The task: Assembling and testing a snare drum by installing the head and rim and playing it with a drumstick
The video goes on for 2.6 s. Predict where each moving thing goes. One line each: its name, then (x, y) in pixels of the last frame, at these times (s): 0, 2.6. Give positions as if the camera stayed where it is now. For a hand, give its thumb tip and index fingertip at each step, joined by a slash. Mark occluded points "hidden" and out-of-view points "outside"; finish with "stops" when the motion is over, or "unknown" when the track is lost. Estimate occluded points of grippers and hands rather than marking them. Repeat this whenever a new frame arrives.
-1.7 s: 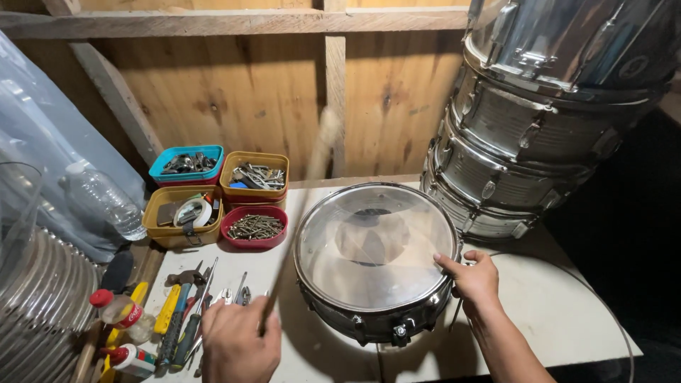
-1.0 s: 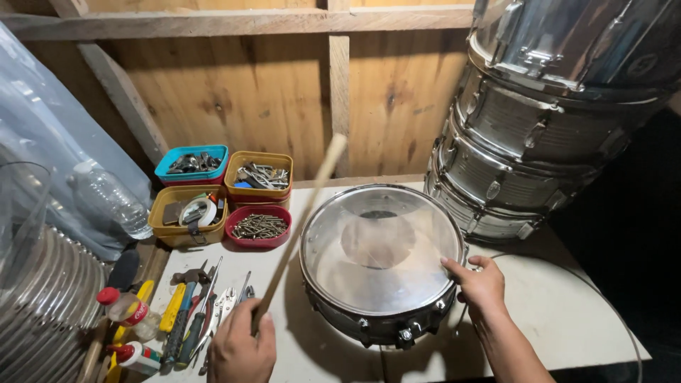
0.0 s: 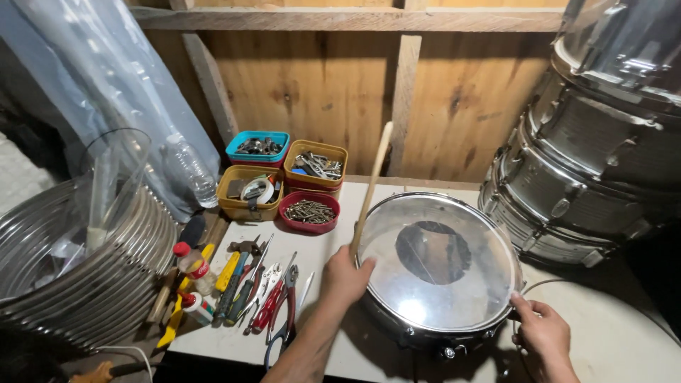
wooden drumstick: (369, 195) (274, 276)
left hand: (373, 258)/(358, 256) (241, 332)/(239, 320)

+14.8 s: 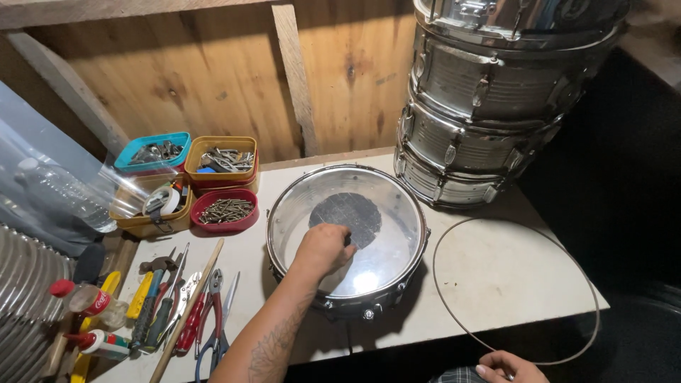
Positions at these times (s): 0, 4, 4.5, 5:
left hand: (354, 247)/(343, 244) (317, 230)/(322, 218) (302, 234)/(306, 224) (301, 233)/(307, 226)

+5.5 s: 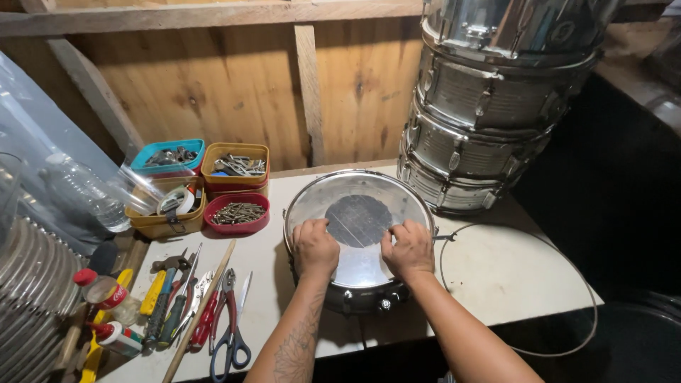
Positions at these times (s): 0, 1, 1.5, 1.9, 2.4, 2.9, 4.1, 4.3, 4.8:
left hand: (324, 234)/(329, 225) (341, 245)/(333, 240) (342, 245)/(333, 239) (339, 244)/(332, 237) (337, 243)/(332, 240) stops

